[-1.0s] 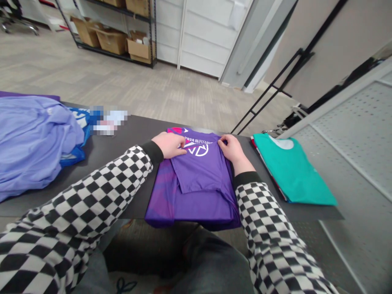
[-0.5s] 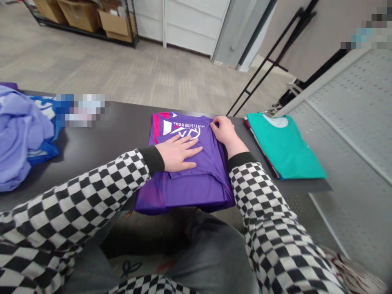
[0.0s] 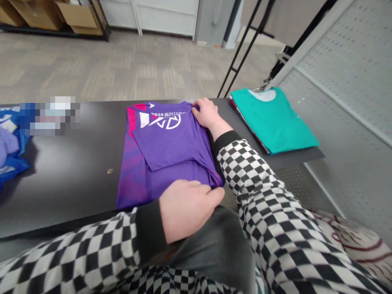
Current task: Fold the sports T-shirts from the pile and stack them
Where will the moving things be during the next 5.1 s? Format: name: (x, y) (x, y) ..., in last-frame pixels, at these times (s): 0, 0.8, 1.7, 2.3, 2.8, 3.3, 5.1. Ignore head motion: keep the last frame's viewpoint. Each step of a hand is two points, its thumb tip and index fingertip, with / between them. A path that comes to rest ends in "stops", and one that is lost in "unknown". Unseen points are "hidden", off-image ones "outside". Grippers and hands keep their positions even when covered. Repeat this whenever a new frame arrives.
purple sports T-shirt with white logo: (168, 159) (170, 159) (172, 160) (168, 157) (172, 158) (173, 164) (171, 187)
left hand: (212, 193)/(218, 188) (208, 205)/(202, 207) (215, 199)/(215, 209) (185, 205)/(184, 209) (164, 233)/(163, 229) (140, 214)/(135, 204) (156, 260)/(159, 249)
right hand: (192, 106)/(192, 107) (192, 107)/(193, 107) (191, 106)/(193, 107) (190, 106)/(193, 107) (194, 97)/(196, 100) (247, 181)/(244, 188) (207, 215)/(212, 208)

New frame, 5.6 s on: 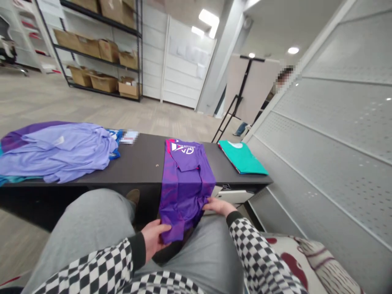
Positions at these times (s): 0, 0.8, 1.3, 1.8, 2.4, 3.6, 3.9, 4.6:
purple sports T-shirt with white logo: (186, 186) (188, 198) (189, 195) (187, 176) (188, 158) (189, 165) (190, 165) (187, 163)
left hand: (172, 225)/(170, 221) (170, 239)/(167, 238) (169, 234)/(171, 228) (162, 203)/(176, 196) (171, 161)/(173, 162) (172, 146)/(180, 148) (173, 137)/(179, 139) (171, 135)/(170, 133)

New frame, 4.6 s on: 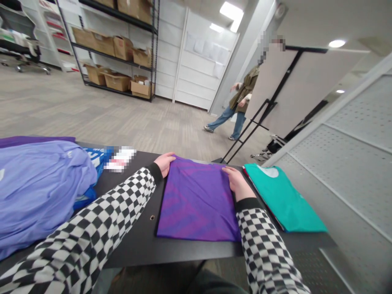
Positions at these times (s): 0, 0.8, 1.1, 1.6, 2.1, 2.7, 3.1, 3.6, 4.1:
purple sports T-shirt with white logo: (198, 200) (199, 200) (196, 211) (197, 200) (199, 219) (196, 220) outside (182, 224) (186, 207)
left hand: (177, 157)/(176, 152) (166, 245)/(180, 223) (156, 261)/(171, 232) (164, 235)/(161, 229) (151, 251)/(157, 246) (146, 269)/(152, 265) outside (151, 183)/(151, 186) (153, 164)/(155, 161)
right hand: (220, 168)/(223, 166) (227, 230)/(223, 219) (222, 257)/(219, 232) unknown

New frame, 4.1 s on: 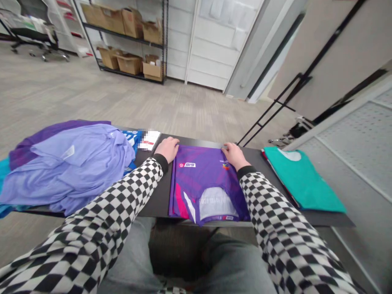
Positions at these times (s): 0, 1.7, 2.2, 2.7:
purple sports T-shirt with white logo: (206, 184) (213, 182) (206, 174) (213, 184)
left hand: (178, 145)/(179, 143) (175, 171)/(182, 169) (174, 171)/(179, 171) (182, 184)/(187, 183)

